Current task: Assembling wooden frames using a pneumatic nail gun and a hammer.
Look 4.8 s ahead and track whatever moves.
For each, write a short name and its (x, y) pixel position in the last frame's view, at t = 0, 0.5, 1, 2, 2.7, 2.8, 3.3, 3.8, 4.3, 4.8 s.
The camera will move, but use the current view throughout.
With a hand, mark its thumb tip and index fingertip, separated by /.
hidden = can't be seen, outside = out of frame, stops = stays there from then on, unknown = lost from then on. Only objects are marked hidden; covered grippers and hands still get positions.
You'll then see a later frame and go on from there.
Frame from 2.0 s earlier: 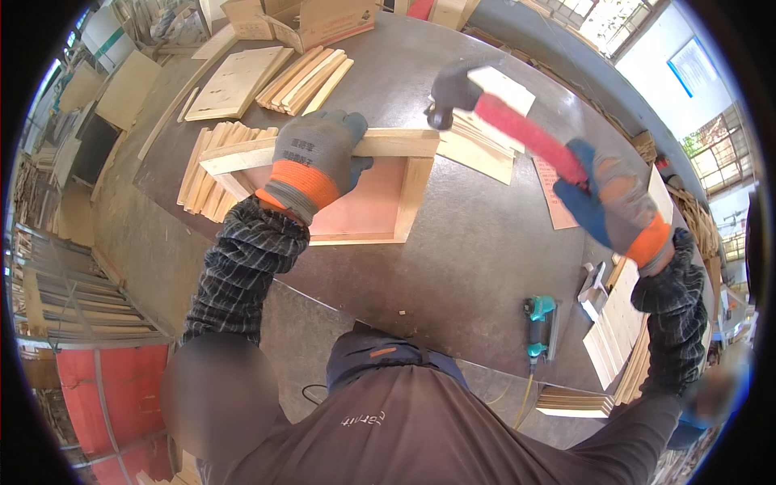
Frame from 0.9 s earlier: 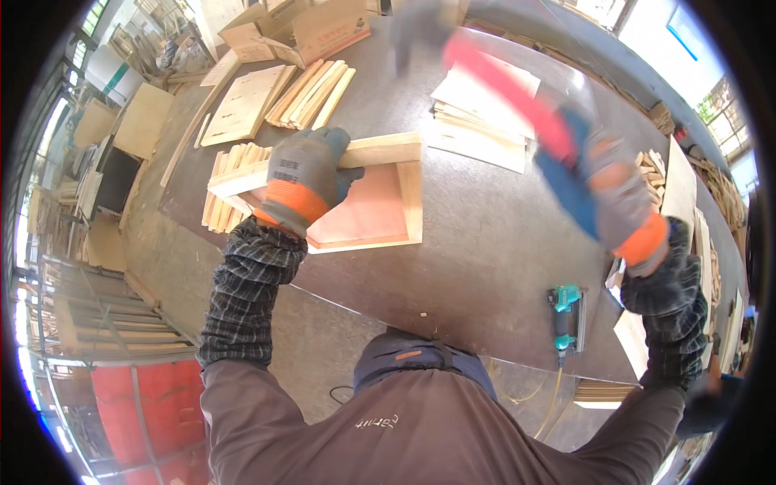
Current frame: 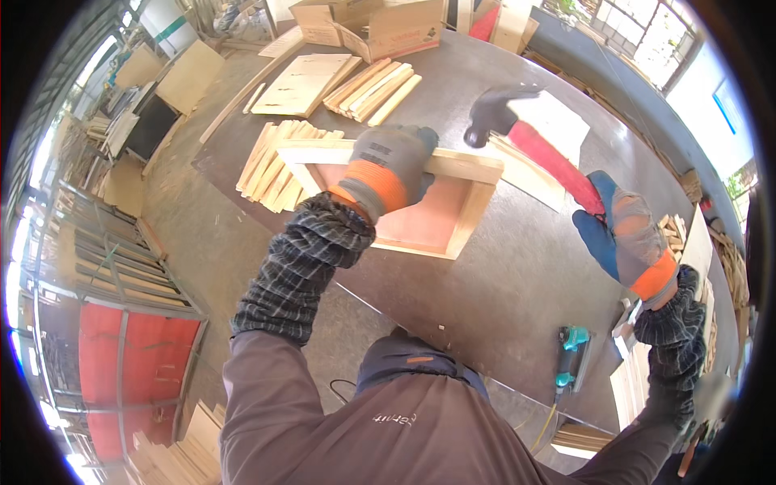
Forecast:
red-handled claw hammer: (546, 155) (602, 292) (603, 317) (601, 325) stops
teal pneumatic nail gun: (571, 355) (571, 355) (571, 355) (539, 347) (487, 328) (481, 330) (515, 333) (557, 332) stops
wooden frame with plywood backing: (400, 200) (386, 224) (410, 230) (419, 239) (420, 238) (420, 238) (420, 238) (421, 236) (419, 245) (359, 149)
left hand: (429, 173)/(426, 148) (398, 233)/(407, 213) (406, 278)/(427, 256) (438, 305)/(443, 270) (442, 305)/(447, 272) unknown
right hand: (584, 213)/(590, 185) (596, 318)/(597, 317) (599, 339)/(608, 334) (531, 360)/(529, 357) (479, 339)/(477, 339) (474, 341)/(473, 341) (509, 344)/(511, 340) (516, 316)/(532, 302) (482, 291)/(477, 294) (390, 219)/(403, 196)

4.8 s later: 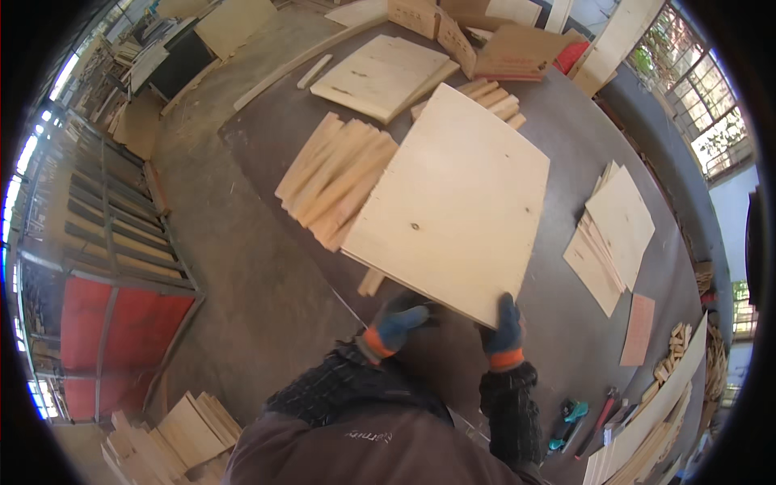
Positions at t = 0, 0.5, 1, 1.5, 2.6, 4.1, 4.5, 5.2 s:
wooden frame with plywood backing: (452, 200) (380, 81) (371, 73) stops
thin plywood sheet with knots: (621, 223) (621, 223) (621, 223) (619, 222) (540, 304) stops
short wooden strip: (398, 236) (398, 236) (398, 236) (398, 236) (398, 236) (446, 245) (471, 362) (478, 364)
short wooden strip: (392, 233) (392, 233) (392, 233) (392, 233) (392, 233) (407, 229) (418, 258) (418, 258)
left hand: (415, 305)/(431, 284) (358, 107)/(366, 106) (476, 252)/(479, 228) (494, 288)/(499, 266) (383, 273)/(379, 250) (413, 271)/(413, 251) (465, 362)/(481, 353) (462, 317)/(459, 301)
right hand: (479, 314)/(500, 292) (449, 198)/(447, 197) (560, 303)/(577, 298) (609, 284)/(619, 271) (527, 393)/(537, 386) (489, 410)/(499, 400) (498, 409)/(516, 402) (527, 382)/(535, 376)

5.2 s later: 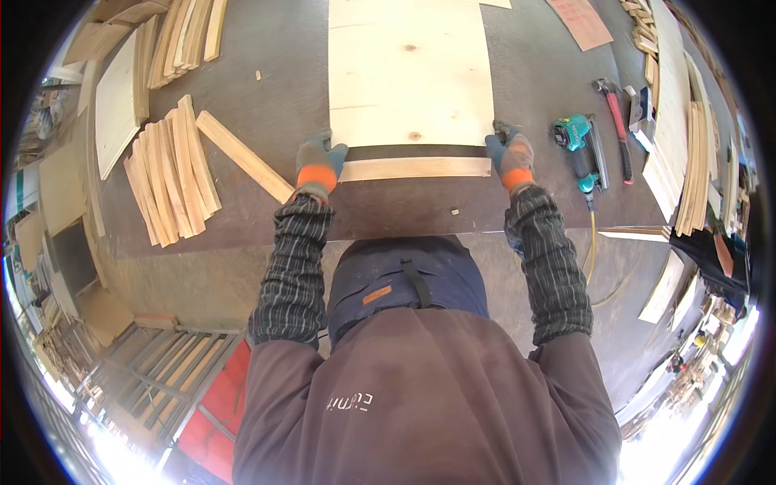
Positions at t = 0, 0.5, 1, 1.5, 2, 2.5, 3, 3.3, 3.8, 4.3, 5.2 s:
teal pneumatic nail gun: (580, 148) (580, 148) (580, 148) (580, 148) (580, 148) (580, 148) (571, 142) (535, 202) (530, 210) (426, 196) (435, 200)
thin plywood sheet with knots: (410, 61) (407, 90) stops
left hand: (342, 147)/(330, 136) (339, 190)/(333, 164) (341, 180)/(339, 167) (340, 182)/(339, 170) (342, 182)/(341, 169) (451, 179)/(453, 164) (449, 177)/(449, 167) (451, 179)/(449, 167) (451, 175)/(451, 164) (348, 183)/(343, 156) (348, 180)/(344, 159)
right hand: (488, 139)/(493, 126) (490, 180)/(494, 160) (487, 169)/(487, 163) (484, 168)/(487, 166) (487, 166)/(487, 167) (492, 174)/(497, 161) (564, 166)/(573, 146) (532, 222)/(530, 216) (524, 229)/(516, 207) (430, 216)/(425, 204) (438, 219)/(435, 210)

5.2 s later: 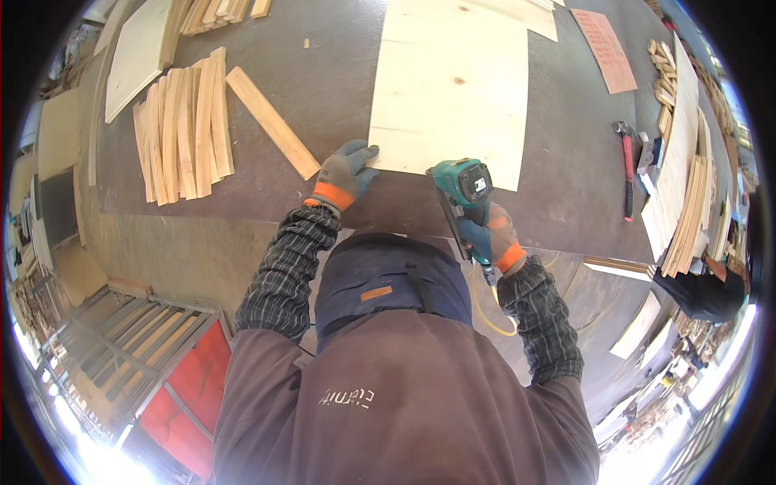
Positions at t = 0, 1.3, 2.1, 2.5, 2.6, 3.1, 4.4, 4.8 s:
red-handled claw hammer: (628, 164) (628, 164) (633, 203) (491, 216) (470, 225) (462, 205) (615, 177) (615, 177)
teal pneumatic nail gun: (466, 204) (574, 193) (584, 197) stops
left hand: (373, 170)/(374, 148) (371, 177)/(364, 145) (375, 151)/(353, 140) (396, 149)/(370, 140) (398, 146)/(371, 136) (400, 150)/(373, 139) (283, 22)/(263, 16) (305, 28)/(303, 28)
right hand: (465, 222)/(461, 214) (576, 209)/(583, 198) (601, 229)/(603, 221) (478, 255)/(482, 235) (459, 244)/(465, 230) (462, 236)/(467, 235) (590, 228)/(594, 221) (483, 223)/(507, 187)

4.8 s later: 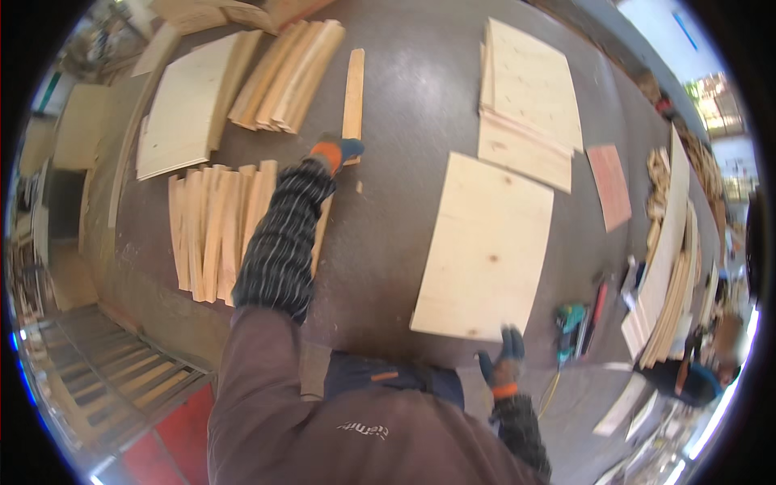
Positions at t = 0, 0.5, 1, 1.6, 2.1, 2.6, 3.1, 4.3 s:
teal pneumatic nail gun: (570, 331) (570, 331) (570, 331) (570, 331) (570, 331) (570, 331) (570, 331) (481, 346)
thin plywood sheet with knots: (487, 249) (488, 251) (498, 255) (494, 255) (492, 259) (493, 262) (495, 267) (487, 258)
long wooden strip: (353, 103) (418, 213) (438, 236) (436, 246) (443, 252) (443, 243) stops
left hand: (353, 155)/(350, 152) (415, 279)/(405, 270) (429, 296)/(430, 291) (426, 285)/(425, 279) (439, 303)/(449, 282) (432, 295)/(445, 283) (437, 292)/(440, 287) (440, 292)/(436, 290)
right hand: (484, 355)/(507, 329) (451, 326)/(450, 300) (463, 337)/(471, 309) (458, 336)/(470, 306) (459, 335)/(466, 308) (460, 336)/(470, 308) (458, 337)/(467, 307) (485, 369)/(479, 357)

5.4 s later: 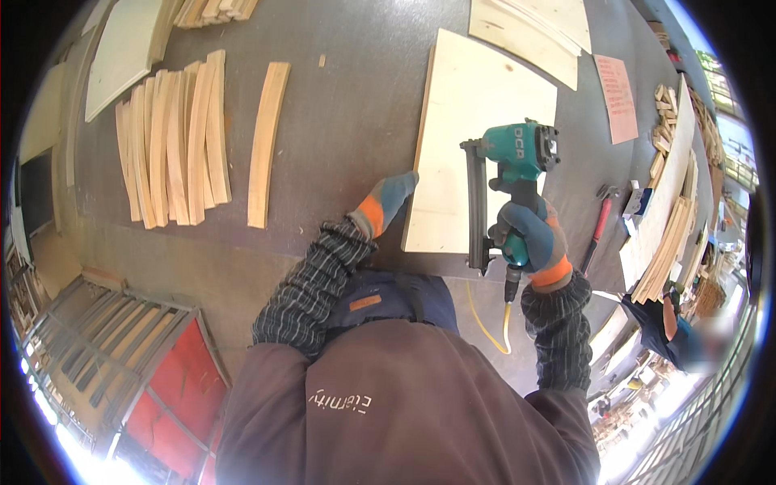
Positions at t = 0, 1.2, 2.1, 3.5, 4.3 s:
teal pneumatic nail gun: (514, 182) (487, 80) (500, 52) (480, 95) (457, 202)
left hand: (418, 174)/(425, 180) (423, 124)/(407, 108) (440, 101)/(428, 88) (430, 107)/(417, 90) (395, 251)/(380, 240)
right hand: (514, 209)/(501, 183) (481, 95)/(474, 89) (497, 70)/(495, 70) (474, 116)/(468, 111) (457, 232)/(449, 214)

